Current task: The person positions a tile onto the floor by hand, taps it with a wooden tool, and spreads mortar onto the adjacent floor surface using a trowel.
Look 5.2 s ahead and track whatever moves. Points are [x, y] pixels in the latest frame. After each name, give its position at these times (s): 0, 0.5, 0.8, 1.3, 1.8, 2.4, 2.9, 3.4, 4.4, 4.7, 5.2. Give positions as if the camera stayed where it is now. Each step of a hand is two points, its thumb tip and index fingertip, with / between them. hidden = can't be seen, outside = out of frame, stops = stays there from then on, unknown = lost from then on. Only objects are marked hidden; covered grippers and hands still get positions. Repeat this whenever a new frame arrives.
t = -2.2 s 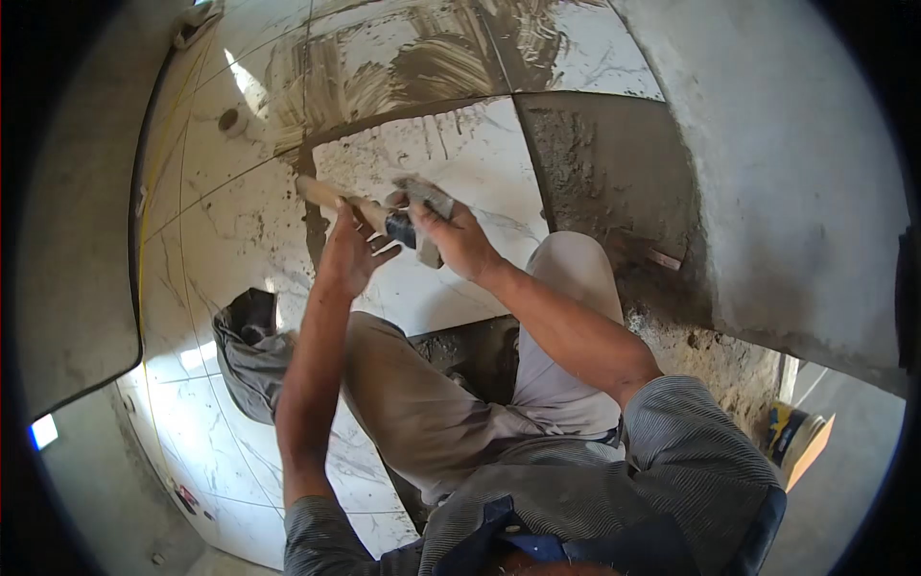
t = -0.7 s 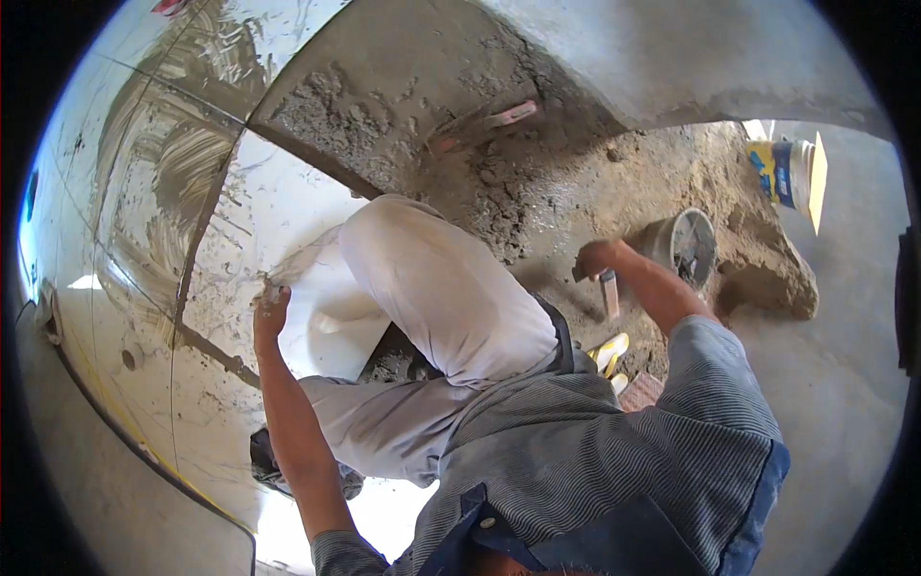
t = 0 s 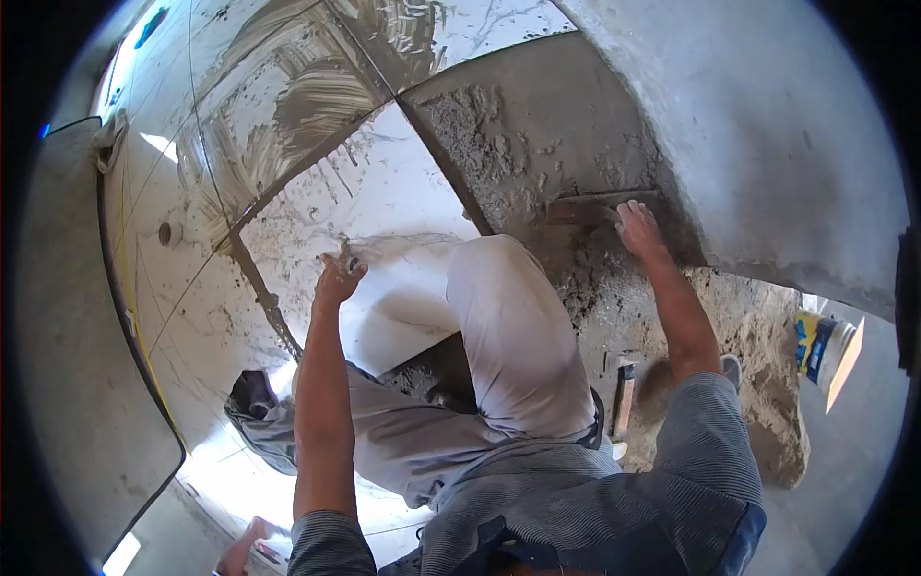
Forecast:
long flat steel trowel: [604, 206] [622, 228] [497, 163] [529, 213] [594, 322] [488, 145] [559, 292] [559, 260] [562, 270] [583, 324] [579, 313]
right hand: [621, 223]/[622, 207] [622, 251]/[637, 238] [495, 173]/[505, 158] [518, 229]/[524, 227] [576, 340]/[583, 333] [477, 166]/[477, 167] [550, 315]/[553, 307] [558, 285]/[554, 271] [561, 293]/[560, 294] [593, 348]/[589, 341] [585, 336]/[578, 324]

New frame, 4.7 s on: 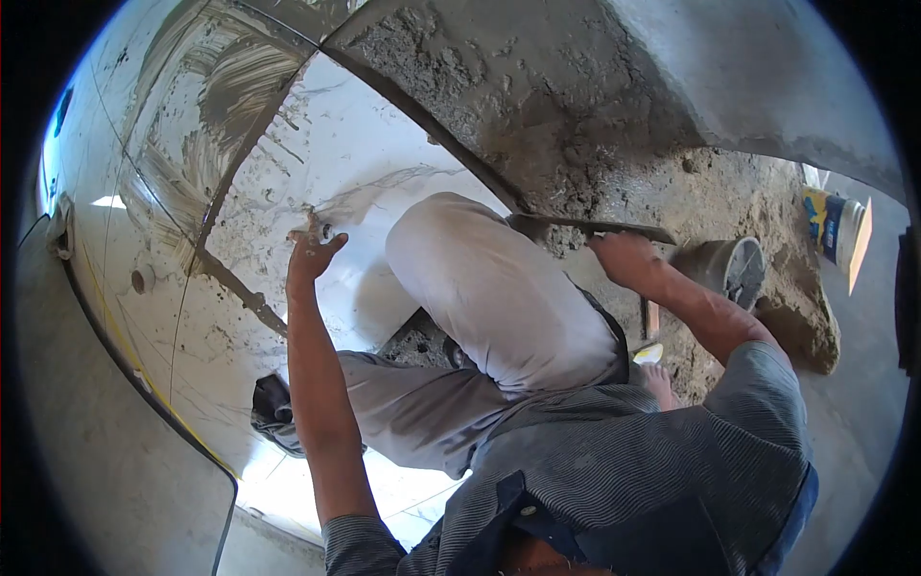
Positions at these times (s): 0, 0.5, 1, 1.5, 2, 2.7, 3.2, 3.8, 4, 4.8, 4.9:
long flat steel trowel: [593, 228] [586, 217] [596, 223] [494, 102] [388, 22] [423, 33] [419, 45] [529, 122] [491, 108] [560, 167] [553, 172]
right hand: [610, 253]/[604, 246] [598, 241]/[588, 229] [610, 249]/[606, 241] [498, 132]/[496, 126] [393, 43]/[393, 42] [431, 55]/[429, 56] [429, 63]/[433, 64] [542, 147]/[541, 145] [502, 132]/[501, 133] [571, 195]/[566, 192] [565, 199]/[561, 196]

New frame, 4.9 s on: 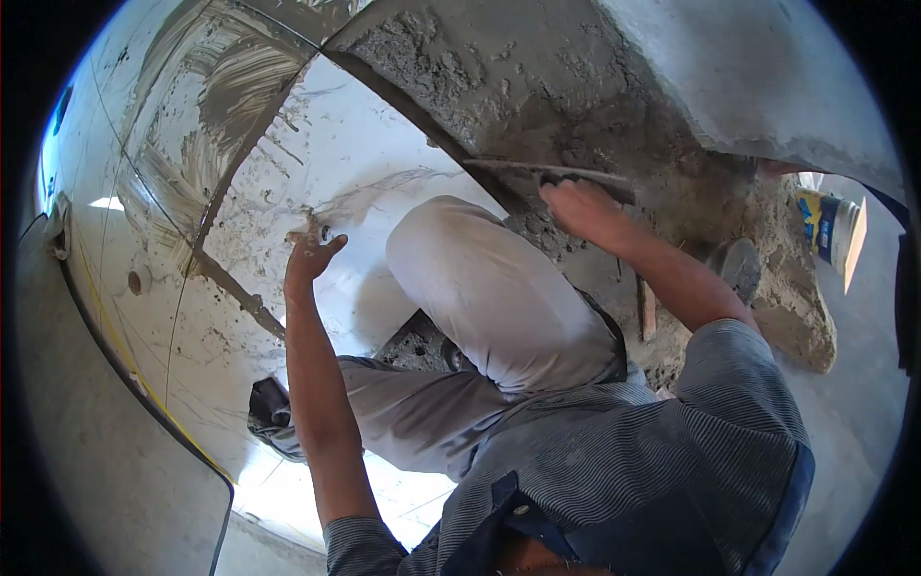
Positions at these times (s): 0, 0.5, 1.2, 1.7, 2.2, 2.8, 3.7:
long flat steel trowel: [551, 174] [601, 225] [525, 128] [483, 109] [597, 169] [590, 142] [599, 184]
left hand: [345, 236]/[306, 210] [343, 234]/[302, 209] [341, 235]/[304, 210] [321, 123]/[292, 109] [341, 64]/[311, 54] [339, 53]/[308, 52] [342, 90]/[312, 75]
right hand: [563, 201]/[558, 198] [620, 249]/[616, 244] [532, 169]/[543, 159] [506, 137]/[508, 139] [610, 198]/[610, 201] [603, 174]/[601, 175] [608, 210]/[611, 214]

